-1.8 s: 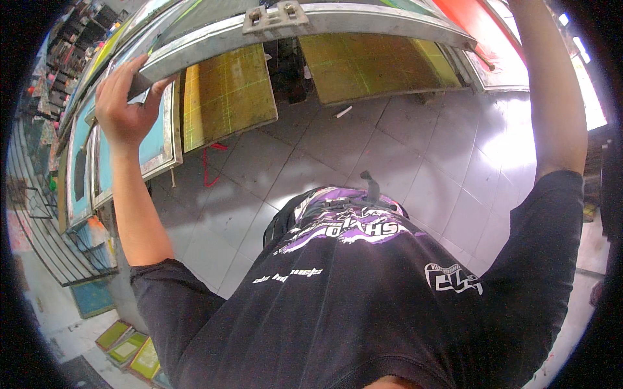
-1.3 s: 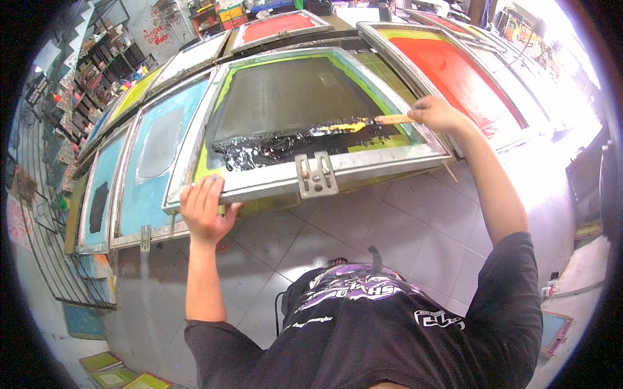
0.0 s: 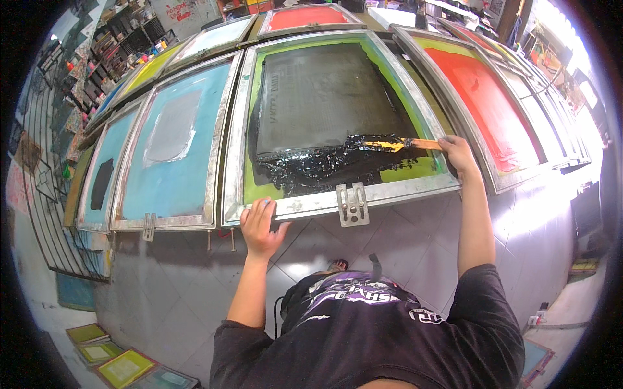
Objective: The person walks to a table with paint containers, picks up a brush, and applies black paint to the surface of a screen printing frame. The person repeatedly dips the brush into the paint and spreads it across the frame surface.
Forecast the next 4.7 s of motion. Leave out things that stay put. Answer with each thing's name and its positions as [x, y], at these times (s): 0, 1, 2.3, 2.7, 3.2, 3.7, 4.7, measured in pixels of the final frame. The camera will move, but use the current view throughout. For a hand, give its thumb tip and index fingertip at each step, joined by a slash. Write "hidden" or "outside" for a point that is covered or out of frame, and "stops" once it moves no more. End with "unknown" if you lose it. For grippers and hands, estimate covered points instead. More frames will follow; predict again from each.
metal screen printing frame with green border and black ink: [326, 109] [330, 113] [322, 113] [331, 113] [330, 123] [333, 123] [336, 121]
yellow ink spatula with wooden handle: [399, 144] [397, 148] [408, 169] [409, 167] [419, 145] [439, 147] [430, 155]
left hand: [287, 221]/[272, 202] [292, 216]/[269, 195] [258, 193]/[240, 181] [256, 193]/[237, 182] [258, 191]/[237, 182] [253, 192]/[236, 182] [252, 193]/[236, 184]
right hand: [437, 140]/[435, 144] [436, 147]/[439, 145] [436, 173]/[435, 161] [437, 175]/[437, 162] [439, 171]/[441, 164] [461, 174]/[458, 176] [450, 175]/[447, 168]

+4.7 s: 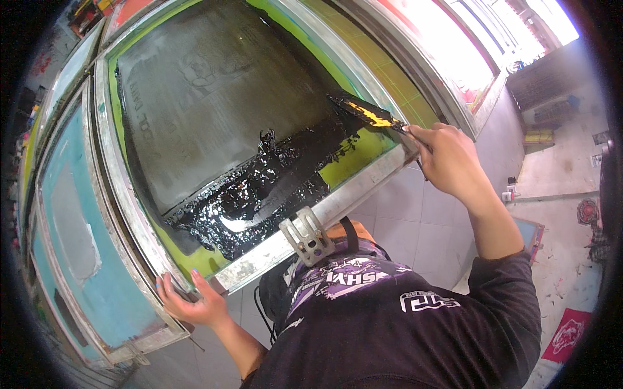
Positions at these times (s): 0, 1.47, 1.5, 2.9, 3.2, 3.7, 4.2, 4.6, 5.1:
metal screen printing frame with green border and black ink: [232, 112] [221, 106] [221, 105] [212, 94] [200, 117] [202, 147] [199, 142] [208, 141] [213, 142]
yellow ink spatula with wooden handle: [385, 120] [301, 27] [301, 24] outside [308, 65] [329, 145] [336, 144] [335, 147] [330, 147]
left hand: [189, 272]/[167, 273] [196, 280]/[168, 281] [196, 280]/[168, 281] [203, 268]/[167, 272] [199, 269]/[162, 274] stops
right hand: [422, 145]/[412, 132] [331, 32]/[334, 29] [329, 29]/[332, 26] outside [382, 74]/[366, 50] [395, 141]/[367, 134] [393, 134]/[371, 129] [372, 134]/[368, 124] [365, 131]/[360, 119]

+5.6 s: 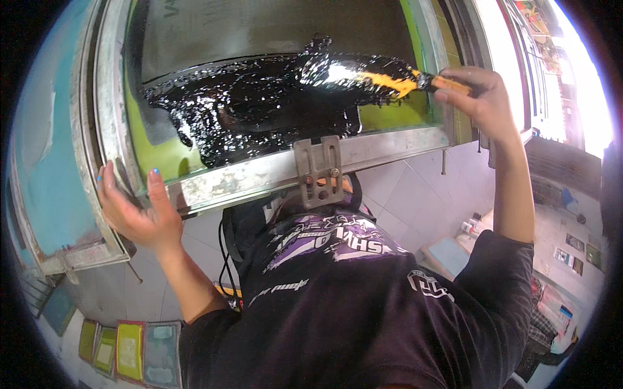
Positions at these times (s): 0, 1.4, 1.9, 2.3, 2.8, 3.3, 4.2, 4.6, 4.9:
metal screen printing frame with green border and black ink: [268, 24] [269, 36] [266, 38] [265, 37] [263, 37] [261, 36] [265, 21] [265, 23] [269, 30]
yellow ink spatula with wooden handle: [399, 83] [409, 111] [400, 111] [389, 112] [376, 105] [390, 76] [388, 82] [393, 83] [401, 90]
right hand: [440, 94]/[442, 76] [451, 112]/[452, 93] [436, 113]/[436, 94] [426, 111]/[425, 92] [414, 104]/[413, 87] [431, 81]/[429, 67] [431, 100]/[423, 85] [437, 101]/[429, 87] [440, 99]/[437, 89]

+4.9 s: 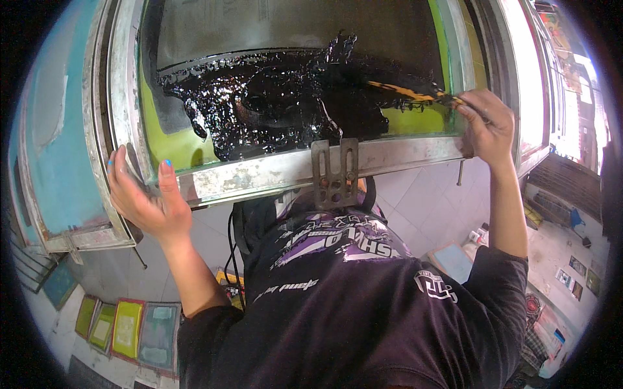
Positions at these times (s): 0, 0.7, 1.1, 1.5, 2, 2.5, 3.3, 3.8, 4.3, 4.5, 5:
metal screen printing frame with green border and black ink: [290, 23] [288, 31] [288, 29] [288, 27] [287, 25] [288, 14] [302, 16] [297, 21] [291, 29] stops
yellow ink spatula with wooden handle: [423, 95] [412, 116] [402, 113] [398, 104] [408, 99] [411, 92] [410, 102] [422, 103] [418, 128] [407, 125] [409, 124]
right hand: [462, 108]/[460, 97] [451, 111]/[444, 100] [444, 111]/[440, 101] [438, 106]/[438, 97] [447, 110]/[446, 99] [448, 107]/[449, 99] [447, 114]/[446, 106] [460, 115]/[461, 105] [457, 127]/[456, 117] [450, 122]/[449, 112] [448, 119]/[448, 111]

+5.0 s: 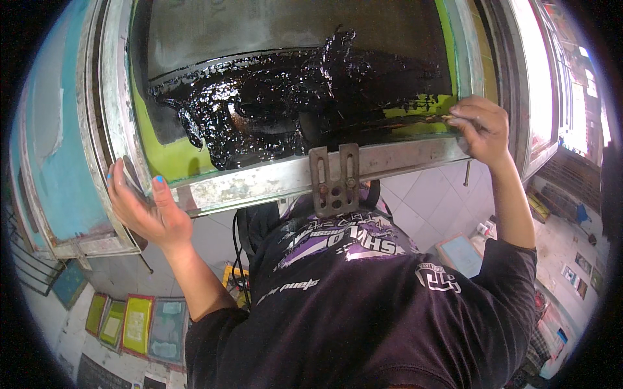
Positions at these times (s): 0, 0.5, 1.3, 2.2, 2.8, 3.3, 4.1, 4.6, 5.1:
metal screen printing frame with green border and black ink: [287, 23] [284, 24] hidden [280, 28] [269, 26] [269, 28] [255, 24] [256, 17] [283, 6]
yellow ink spatula with wooden handle: [414, 121] [408, 114] [400, 121] [381, 102] [377, 122] [360, 102] [331, 109] [380, 74] [419, 100]
right hand: [455, 115]/[455, 108] [452, 114]/[451, 106] [440, 116]/[439, 104] [428, 105]/[430, 97] [423, 117]/[422, 104] [408, 97]/[410, 88] [386, 94]/[384, 85] [434, 94]/[431, 71] [463, 114]/[464, 91]

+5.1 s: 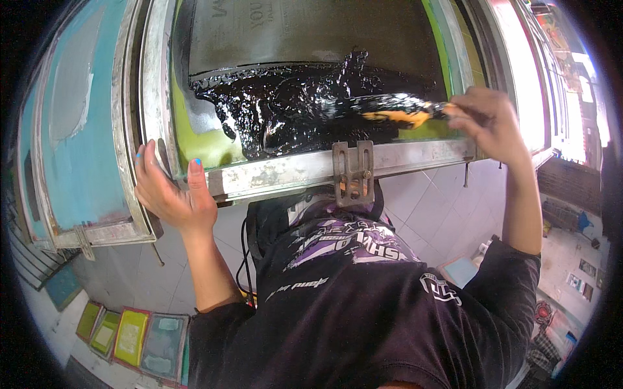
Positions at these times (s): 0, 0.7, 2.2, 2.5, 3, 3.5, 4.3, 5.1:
metal screen printing frame with green border and black ink: [307, 34] [315, 31] [311, 35] [310, 36] [326, 23] [331, 12] [367, 41] [396, 106]
yellow ink spatula with wooden handle: [414, 113] [402, 111] [422, 95] [426, 120] [408, 155] [418, 153] [415, 151] [427, 142]
left hand: [195, 158]/[152, 140] [191, 158]/[155, 139] [193, 160]/[151, 145] [190, 163]/[150, 148] [178, 160]/[146, 145] [163, 170]/[139, 154] [311, 157]/[325, 149] [339, 162]/[356, 149]
right hand: [451, 122]/[451, 103] [441, 125]/[442, 107] [463, 124]/[462, 111] [464, 134]/[464, 121] [438, 171]/[454, 138] [478, 201]/[480, 199] [430, 183]/[444, 165] [460, 171]/[460, 151]

